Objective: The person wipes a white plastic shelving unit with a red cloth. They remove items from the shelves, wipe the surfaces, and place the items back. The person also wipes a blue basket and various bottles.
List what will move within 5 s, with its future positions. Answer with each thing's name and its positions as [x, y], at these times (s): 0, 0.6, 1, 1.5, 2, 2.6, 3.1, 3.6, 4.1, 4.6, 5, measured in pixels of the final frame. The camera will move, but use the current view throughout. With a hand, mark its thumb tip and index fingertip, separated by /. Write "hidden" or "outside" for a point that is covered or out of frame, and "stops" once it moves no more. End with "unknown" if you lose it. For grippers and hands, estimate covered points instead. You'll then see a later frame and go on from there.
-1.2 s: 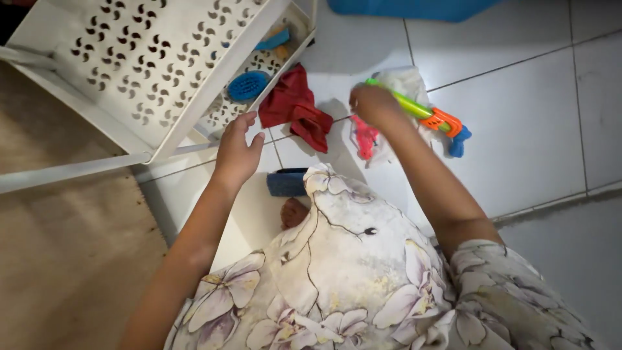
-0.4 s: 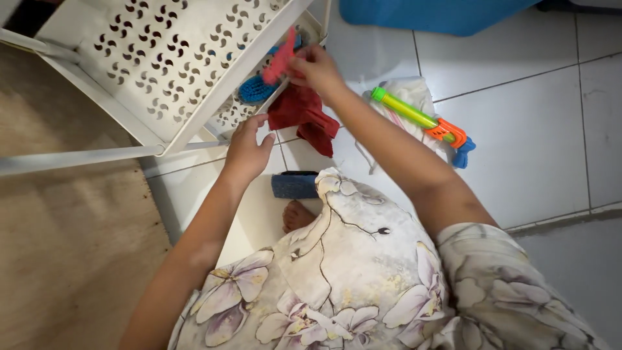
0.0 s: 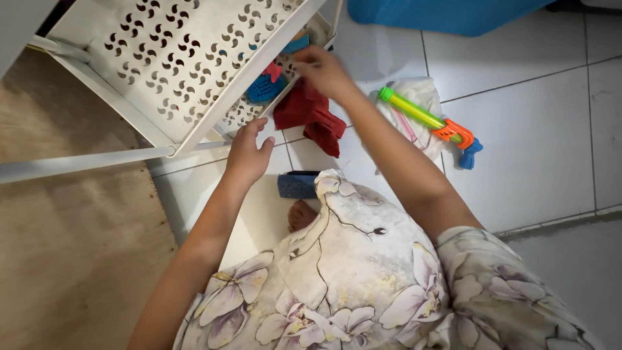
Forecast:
green and orange water gun: [431, 122] [422, 122] [337, 121] [318, 97] [307, 57] [297, 38] [291, 45] [285, 53] [285, 53] hidden hidden
white mesh bag with pink zipper: [410, 121] [388, 130] [314, 142] [270, 141] [267, 137] [274, 135] [272, 135] [276, 132] [274, 113] [176, 110] [126, 68]
left hand: [272, 140]/[265, 120] [279, 143]/[271, 122] [308, 144]/[293, 116] [257, 134]/[256, 128] [253, 134]/[252, 132] [262, 130]/[258, 121] [259, 130]/[255, 121] [271, 124]/[271, 114] [294, 125]/[293, 107] [169, 75]/[182, 45] [208, 120]/[157, 98]
right hand: [303, 70]/[302, 64] [398, 119]/[404, 104] [326, 130]/[318, 100] [282, 67]/[281, 44] [263, 63]/[262, 55] [311, 45]/[323, 18] [316, 46]/[308, 26] [288, 126]/[283, 92] [300, 131]/[294, 116] [246, 113]/[239, 46] [159, 80]/[166, 44]

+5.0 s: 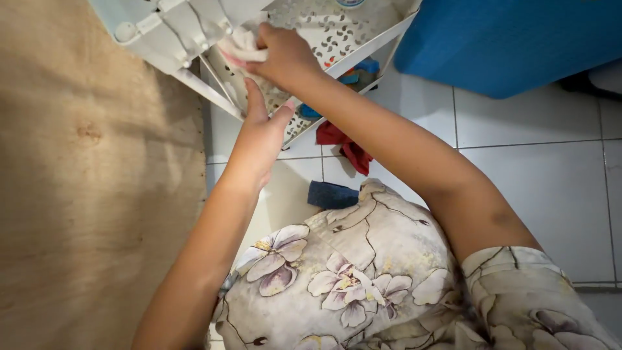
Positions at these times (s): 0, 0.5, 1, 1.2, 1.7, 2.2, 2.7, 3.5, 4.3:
white mesh bag with pink zipper: [243, 49] [234, 77] stops
dark blue rectangular scrub brush: [332, 195] [332, 195] [332, 195] [327, 201] [324, 144] [327, 135] [309, 107] [305, 114] [307, 120]
left hand: [291, 101]/[248, 81] [281, 118]/[255, 71] [324, 144]/[336, 135] [315, 156]/[323, 146] [308, 141]/[305, 135] [310, 142]/[295, 116] [292, 127]/[285, 125] [300, 134]/[294, 111] [293, 111]/[288, 110]
right hand: [248, 70]/[261, 43] [254, 69]/[249, 47] [320, 183]/[315, 166] [322, 205]/[318, 187] [329, 161]/[319, 138] [338, 133]/[335, 120] [307, 100]/[312, 86] [305, 118]/[322, 84] [319, 121]/[316, 105]

